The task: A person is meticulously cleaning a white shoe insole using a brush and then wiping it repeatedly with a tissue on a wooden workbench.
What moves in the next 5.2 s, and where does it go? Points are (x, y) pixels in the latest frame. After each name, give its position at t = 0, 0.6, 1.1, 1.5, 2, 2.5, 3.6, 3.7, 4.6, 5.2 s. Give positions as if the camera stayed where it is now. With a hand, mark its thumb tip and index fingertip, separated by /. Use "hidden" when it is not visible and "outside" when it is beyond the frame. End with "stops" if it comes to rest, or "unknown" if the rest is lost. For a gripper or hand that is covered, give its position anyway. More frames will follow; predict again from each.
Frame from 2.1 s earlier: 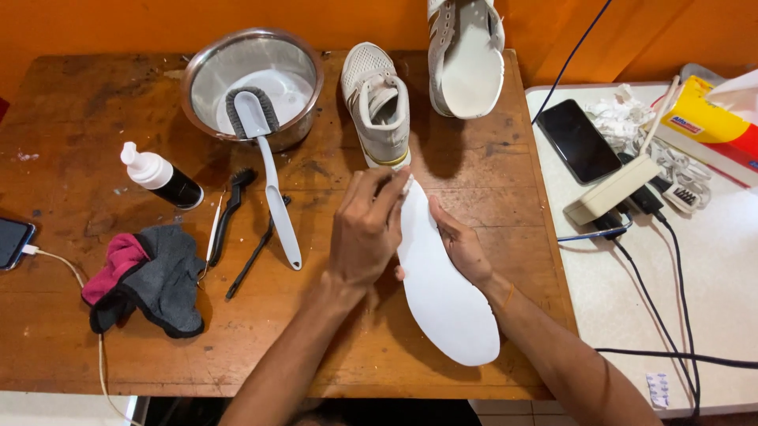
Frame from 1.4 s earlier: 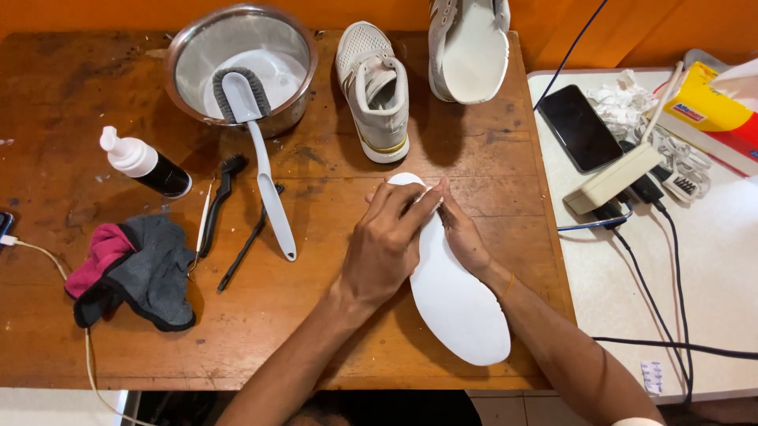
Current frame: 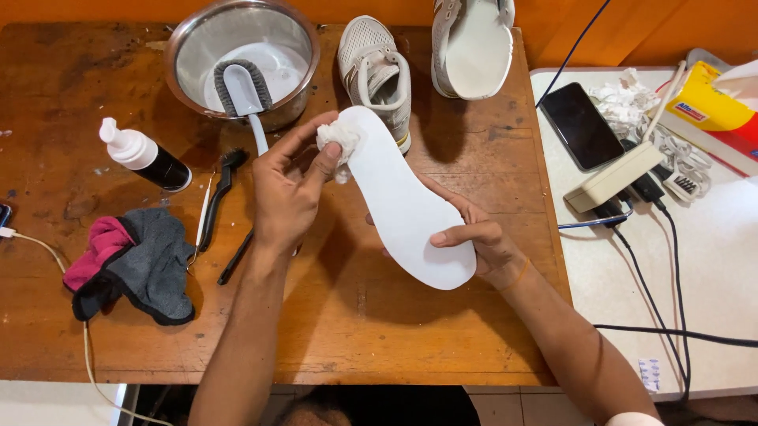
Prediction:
white shoe insole: (404, 205) (413, 194) (407, 183) (404, 180) (407, 176) (420, 164) (420, 169) (423, 163) (435, 153) (434, 155)
crumpled white tissue: (339, 142) (391, 146) (390, 136) (390, 131) (402, 134) (400, 145) (404, 181) (408, 180) (430, 154) (440, 188)
left hand: (338, 147)/(332, 116) (387, 170)/(406, 150) (386, 150)/(403, 130) (389, 149)/(403, 130) (398, 168)/(413, 147) (385, 167)/(406, 147) (383, 202)/(412, 186) (386, 195)/(413, 181) (416, 168)/(437, 152) (430, 197)/(455, 185)
right hand: (433, 245)/(406, 170) (424, 229)/(411, 165) (429, 231)/(413, 163) (429, 232)/(414, 164) (431, 234)/(415, 163) (443, 216)/(428, 150) (444, 195)/(426, 152) (445, 192)/(429, 149) (485, 154)/(419, 158) (469, 171)/(427, 167)

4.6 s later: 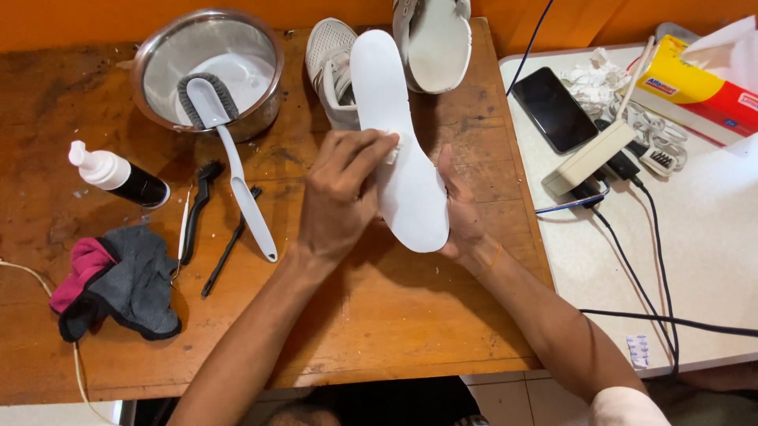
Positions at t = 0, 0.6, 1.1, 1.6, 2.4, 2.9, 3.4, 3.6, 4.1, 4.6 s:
white shoe insole: (398, 147) (400, 148) (395, 147) (400, 165) (434, 142) (439, 139) (437, 143) (433, 141) (417, 164) (413, 173)
crumpled white tissue: (393, 148) (408, 180) (415, 170) (446, 242) (379, 229) (373, 227) (363, 216) (368, 219) (358, 218) (364, 221)
left hand: (382, 163)/(399, 145) (400, 191)/(421, 176) (404, 192)/(423, 175) (438, 250)/(456, 248) (374, 238)/(369, 201) (369, 238)/(368, 200) (370, 239)/(357, 192) (366, 237)/(362, 202) (339, 216)/(361, 227) (345, 220)/(366, 240)
right hand: (447, 143)/(383, 153) (436, 161)/(394, 161) (435, 169)/(404, 169) (416, 157)/(377, 166) (476, 135)/(403, 132) (443, 178)/(405, 138) (447, 171)/(410, 141) (471, 140)/(407, 138) (417, 198)/(394, 164) (370, 233)/(376, 198)

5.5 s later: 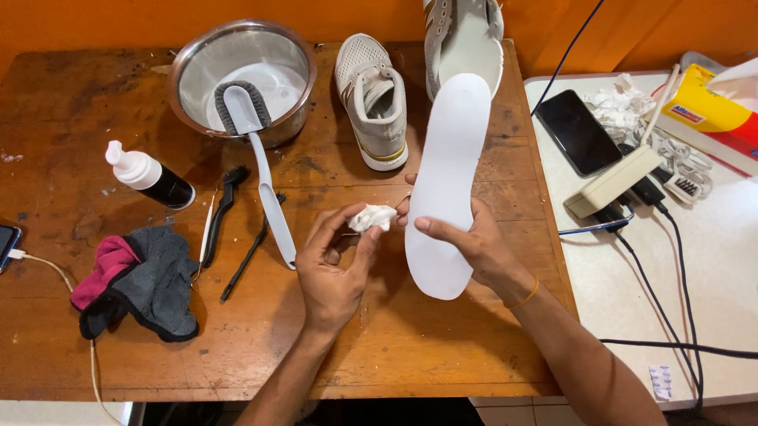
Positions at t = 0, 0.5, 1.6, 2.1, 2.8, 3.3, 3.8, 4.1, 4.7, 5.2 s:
white shoe insole: (447, 186) (430, 194) (453, 176) (411, 144) (438, 213) (418, 222) (427, 218) (420, 223) (428, 225) (422, 207)
crumpled white tissue: (373, 218) (378, 221) (421, 258) (393, 229) (390, 198) (366, 180) (334, 174) (358, 173) (312, 166) (360, 234)
left hand: (376, 227)/(362, 201) (373, 225)/(378, 211) (422, 265)/(417, 236) (397, 241)/(389, 219) (387, 205)/(390, 177) (363, 179)/(362, 158) (325, 166)/(321, 143) (356, 171)/(354, 148) (322, 163)/(321, 142) (375, 198)/(387, 234)
right hand: (403, 222)/(409, 204) (400, 220)/(404, 208) (491, 166)/(429, 157) (468, 185)/(428, 162) (432, 219)/(421, 192) (420, 236)/(407, 216) (429, 229)/(418, 209) (424, 236)/(414, 217) (432, 236)/(422, 215) (463, 199)/(418, 193)

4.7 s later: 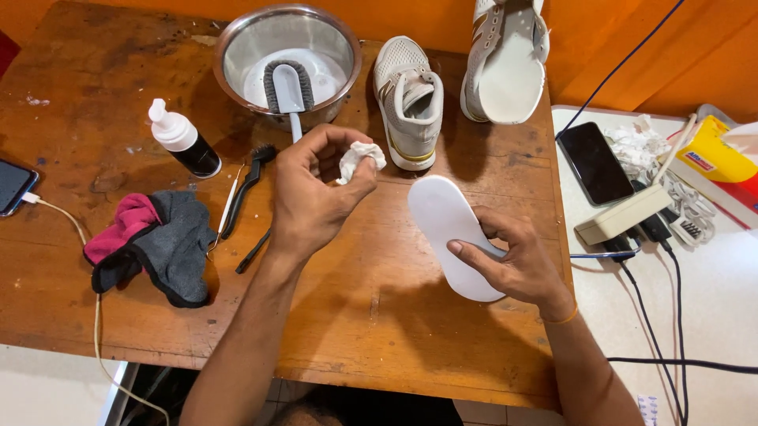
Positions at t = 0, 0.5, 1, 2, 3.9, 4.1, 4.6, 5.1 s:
white shoe insole: (456, 234) (458, 215) (455, 175) (471, 193) (440, 203) (443, 201) (442, 203) (461, 219)
crumpled white tissue: (360, 161) (395, 233) (345, 255) (351, 236) (345, 208) (346, 207) (348, 206) (367, 217)
left hand: (371, 159)/(373, 139) (416, 201)/(420, 237) (357, 217)/(342, 253) (381, 224)/(377, 242) (370, 201)/(372, 212) (370, 200)/(371, 212) (373, 198)/(374, 209) (395, 211)/(386, 227)
right hand: (459, 245)/(451, 224) (496, 213)/(455, 201) (504, 214)/(503, 219) (467, 207)/(465, 219) outside/(718, 369) (616, 259)/(594, 243) unknown

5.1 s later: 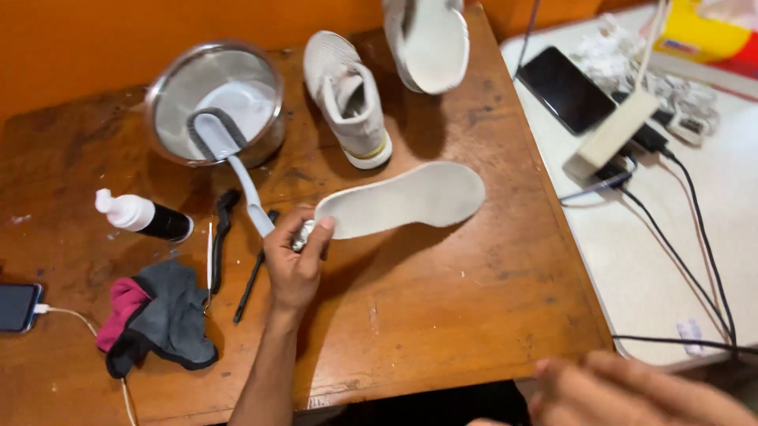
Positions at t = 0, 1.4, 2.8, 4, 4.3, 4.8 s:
white shoe insole: (400, 201) (389, 224) (384, 236) (394, 184) (432, 208) (427, 215)
crumpled white tissue: (303, 234) (368, 184) (323, 186) (289, 185) (356, 203) (398, 225)
left hand: (330, 217)/(328, 235) (367, 196)/(370, 183) (319, 183)/(318, 174) (286, 187)/(281, 166) (348, 203)/(344, 180) (393, 217)/(389, 206)
right hand: (579, 422)/(508, 388) (401, 269)/(364, 197) (400, 249)/(367, 210) (394, 238)/(396, 156) (417, 231)/(405, 174) (409, 234)/(405, 186)

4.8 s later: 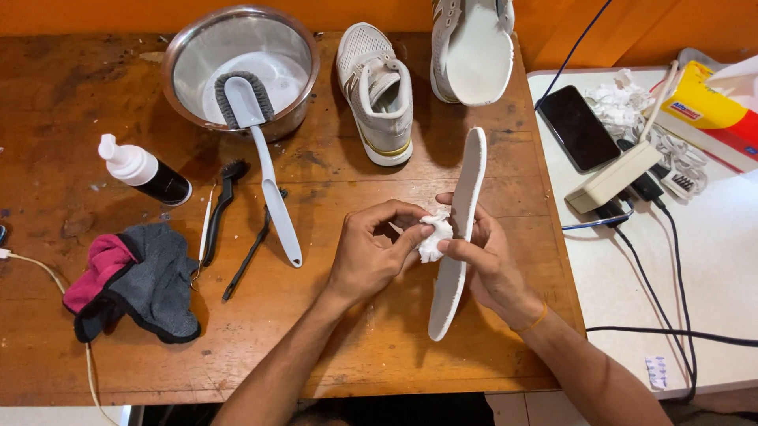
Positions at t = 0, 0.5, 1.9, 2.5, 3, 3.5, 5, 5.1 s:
white shoe insole: (461, 231) (468, 230) (471, 238) (452, 271) (444, 292) stops
crumpled white tissue: (434, 235) (423, 229) (401, 196) (374, 186) (413, 205) (416, 212) (420, 204) (424, 204)
left hand: (433, 227)/(432, 215) (405, 207)/(410, 202) (391, 203)/(392, 194) (359, 186)/(354, 144) (408, 212)/(414, 194) (407, 217)/(413, 210) (412, 211)/(416, 203) (417, 211)/(420, 204)
right hand: (442, 246)/(442, 198) (448, 255)/(440, 199) (464, 235)/(440, 204) (445, 252)/(435, 194) (426, 259)/(408, 207) (422, 260)/(413, 197) (417, 267)/(406, 211) (420, 269)/(409, 210)

